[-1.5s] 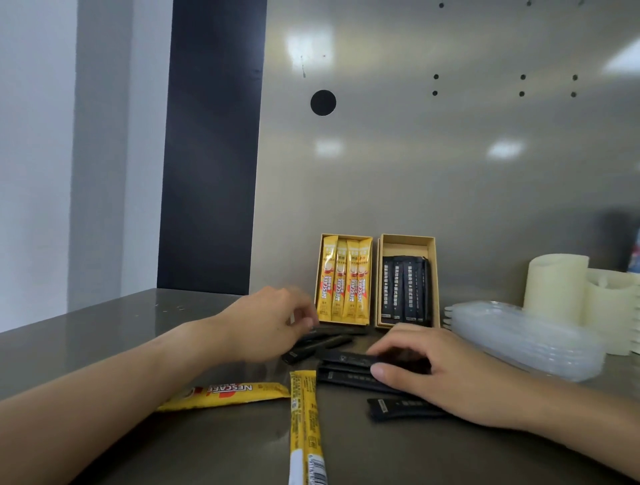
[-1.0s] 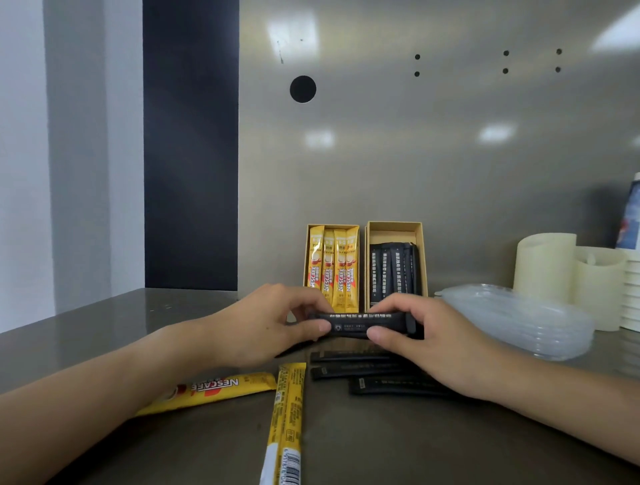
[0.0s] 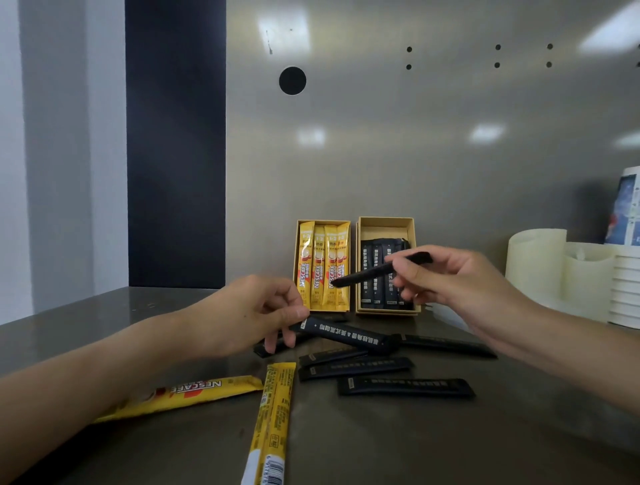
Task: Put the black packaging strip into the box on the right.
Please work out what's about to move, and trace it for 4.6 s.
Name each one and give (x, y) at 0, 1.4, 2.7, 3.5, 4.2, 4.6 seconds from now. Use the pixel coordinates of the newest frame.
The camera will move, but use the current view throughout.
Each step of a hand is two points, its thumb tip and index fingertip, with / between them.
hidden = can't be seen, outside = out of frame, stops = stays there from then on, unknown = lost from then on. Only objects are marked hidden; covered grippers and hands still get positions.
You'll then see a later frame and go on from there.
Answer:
black stick sachet: (382, 270) (408, 284) (375, 273) hidden hidden hidden
black stick sachet: (343, 334) (313, 304) (320, 309) (323, 302) (370, 284) (424, 288)
black stick sachet: (291, 339) (291, 339) (291, 339) (291, 339) (291, 339) (306, 333)
left hand: (307, 309)/(304, 320) (293, 261)/(295, 269) (299, 266)/(300, 276) (289, 256)/(293, 269) (291, 304)/(282, 279) (299, 339)/(301, 311)
right hand: (400, 266)/(387, 263) (419, 267)/(426, 246) (371, 253)/(370, 238) (343, 291)/(342, 299) (396, 275)/(392, 280) (427, 263)/(428, 273)

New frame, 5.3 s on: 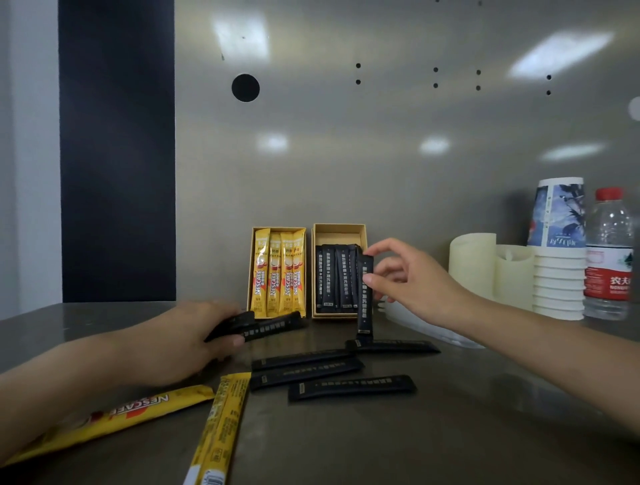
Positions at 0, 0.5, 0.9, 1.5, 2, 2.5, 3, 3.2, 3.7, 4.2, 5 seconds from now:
black stick sachet: (365, 298) (343, 270) (338, 277) (324, 289) hidden hidden hidden hidden hidden hidden hidden
black stick sachet: (262, 328) (271, 301) (267, 300) (268, 296) (320, 281) (372, 333) (358, 333) (360, 329) (384, 283) (360, 266) (353, 276)
black stick sachet: (232, 323) hidden hidden hidden (217, 302) (218, 304) (215, 310) (213, 312) (208, 319) (198, 314) (197, 317)
left hand: (251, 336)/(254, 337) (258, 313)/(253, 320) (256, 311)/(254, 315) (259, 309)/(256, 318) (243, 304)/(244, 307) (254, 299)/(245, 310) (242, 281)/(249, 317) (254, 293)/(241, 321) (247, 277)/(251, 289) (241, 274)/(248, 283) (244, 276)/(247, 292)
right hand: (364, 276)/(363, 255) (342, 246)/(342, 229) (334, 261)/(336, 237) (314, 248)/(311, 251) (340, 281)/(334, 283) (357, 270)/(356, 276) (365, 332)/(358, 327) (370, 326)/(357, 323) (372, 278)/(366, 286) (357, 253)/(362, 224) (349, 277)/(352, 246)

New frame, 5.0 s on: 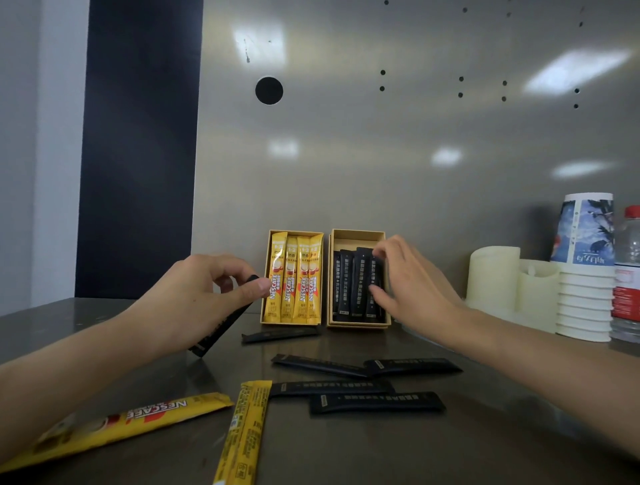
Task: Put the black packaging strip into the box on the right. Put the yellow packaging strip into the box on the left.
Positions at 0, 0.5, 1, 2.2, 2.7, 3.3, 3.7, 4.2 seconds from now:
yellow Nescafe sachet: (120, 425) (120, 425) (120, 425) (120, 425) (120, 425) (120, 425) (98, 432) (170, 342)
yellow Nescafe sachet: (244, 434) (244, 434) (244, 434) (244, 434) (244, 434) (244, 434) (244, 434) (229, 413)
black stick sachet: (222, 320) (222, 323) (235, 313) (377, 275) (368, 285) (364, 280) stops
left hand: (268, 280)/(267, 296) (270, 282)/(268, 298) (258, 261)/(262, 273) (264, 262)/(263, 284) (269, 262)/(268, 291) (268, 290)/(254, 309) (191, 422)/(209, 398) (240, 328)/(232, 330)
right hand: (368, 285)/(372, 253) (352, 293)/(352, 271) (360, 294)/(358, 276) (375, 269)/(379, 281) (367, 283)/(379, 301) (340, 286)/(355, 317) (279, 376)/(236, 362) (284, 380)/(269, 379)

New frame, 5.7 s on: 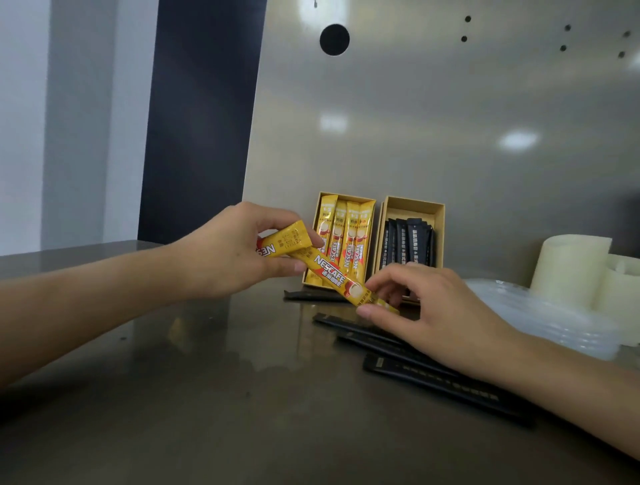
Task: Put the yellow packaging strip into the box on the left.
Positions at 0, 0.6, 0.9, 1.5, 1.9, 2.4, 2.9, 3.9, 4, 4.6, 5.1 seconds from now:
yellow Nescafe sachet: (275, 243) (284, 248) (305, 259) (305, 254) (284, 212) (277, 189) (268, 189) (292, 246) (290, 239) (373, 210) (345, 234)
yellow Nescafe sachet: (338, 279) (362, 256) (377, 250) (388, 254) (386, 247) (338, 238) (334, 242) (339, 230) stops
left hand: (309, 265)/(323, 246) (321, 273)/(321, 257) (346, 296)/(345, 279) (350, 286)/(345, 266) (309, 212)/(303, 240) (296, 195)/(293, 226) (292, 194)/(293, 219) (284, 192)/(284, 213) (276, 187)/(277, 205) (297, 269)/(290, 266) (298, 273)/(297, 269)
right hand: (360, 311)/(360, 289) (385, 271)/(391, 244) (369, 260)/(358, 255) (380, 259)/(370, 248) (383, 249)/(390, 236) (333, 237)/(342, 221) (328, 231)/(334, 234) (296, 293)/(300, 291) (296, 296)/(301, 291) (397, 195)/(403, 188) (350, 207)/(356, 194)

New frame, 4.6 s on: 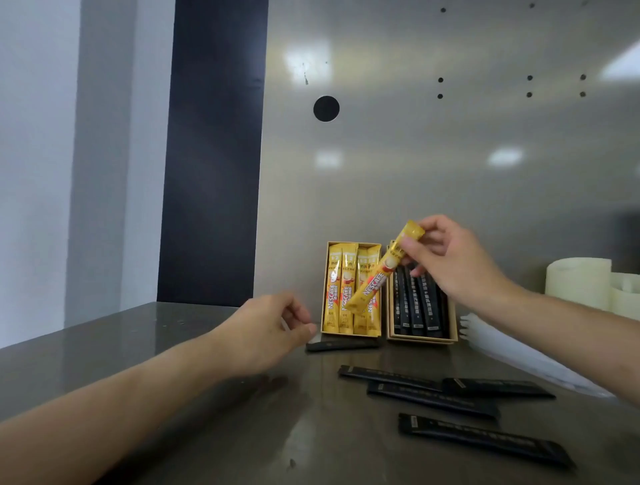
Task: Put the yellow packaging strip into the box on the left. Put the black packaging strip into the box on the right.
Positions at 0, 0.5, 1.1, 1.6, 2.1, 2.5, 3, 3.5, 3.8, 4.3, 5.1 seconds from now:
yellow Nescafe sachet: (384, 268) (359, 288) (373, 284) stops
black stick sachet: (390, 378) (390, 378) (390, 378) (385, 376) (394, 366) (436, 339) (451, 344) (433, 334) (413, 317) (380, 299) (369, 291)
black stick sachet: (432, 400) (432, 400) (432, 400) (432, 400) (432, 400) (432, 400) (446, 400) (413, 319) (402, 299) (372, 282) (360, 274)
black stick sachet: (498, 388) (498, 388) (498, 388) (498, 388) (498, 388) (498, 388) (498, 388) (498, 388) (498, 388) (498, 388) (487, 313)
black stick sachet: (343, 345) (343, 345) (343, 345) (343, 345) (360, 344) (369, 351) (358, 352) (347, 353) stops
left hand: (317, 324)/(310, 321) (318, 327)/(317, 323) (314, 329)/(316, 329) (318, 337)/(322, 334) (348, 343)/(347, 342) (380, 339)/(374, 341) (426, 398)/(423, 383) (388, 333)/(383, 334) (394, 314)/(398, 319) (375, 299)/(382, 295) (365, 287)/(368, 281)
right hand: (402, 243)/(407, 236) (358, 254)/(363, 242) (350, 257)/(361, 245) (390, 375)/(381, 370) (400, 369)/(394, 364) (447, 334)/(443, 338) (451, 341)/(439, 342) (447, 333)/(435, 319) (424, 314)/(421, 293) (472, 365)/(467, 355) (475, 316)/(476, 315)

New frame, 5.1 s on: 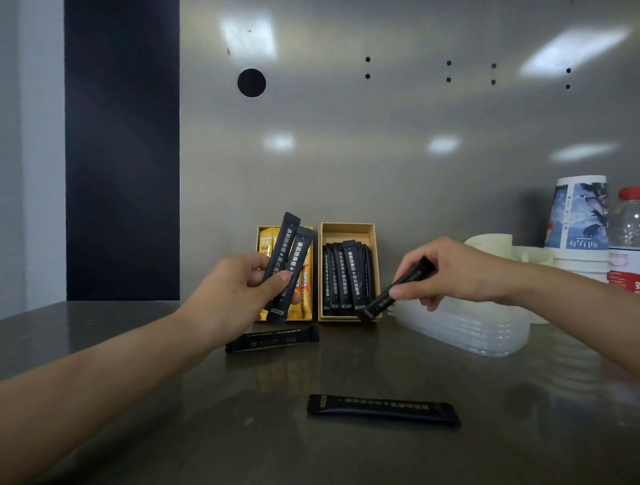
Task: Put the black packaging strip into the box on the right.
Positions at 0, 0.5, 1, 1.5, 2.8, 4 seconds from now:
black stick sachet: (291, 275) (295, 276) (293, 275) (292, 277) (344, 274) (341, 277)
black stick sachet: (280, 258) (283, 260) (280, 259) (280, 259) (328, 275) (327, 278)
black stick sachet: (397, 289) (377, 274) (366, 274) (366, 276) hidden hidden
left hand: (286, 270)/(291, 265) (292, 273)/(297, 272) (289, 273)/(295, 269) (287, 272)/(292, 268) (290, 275)/(296, 283) (291, 275)/(299, 285)
right hand: (391, 293)/(393, 292) (374, 276)/(370, 240) (356, 271)/(351, 235) (355, 245)/(354, 224) (325, 260)/(330, 241) (353, 326)/(350, 294)

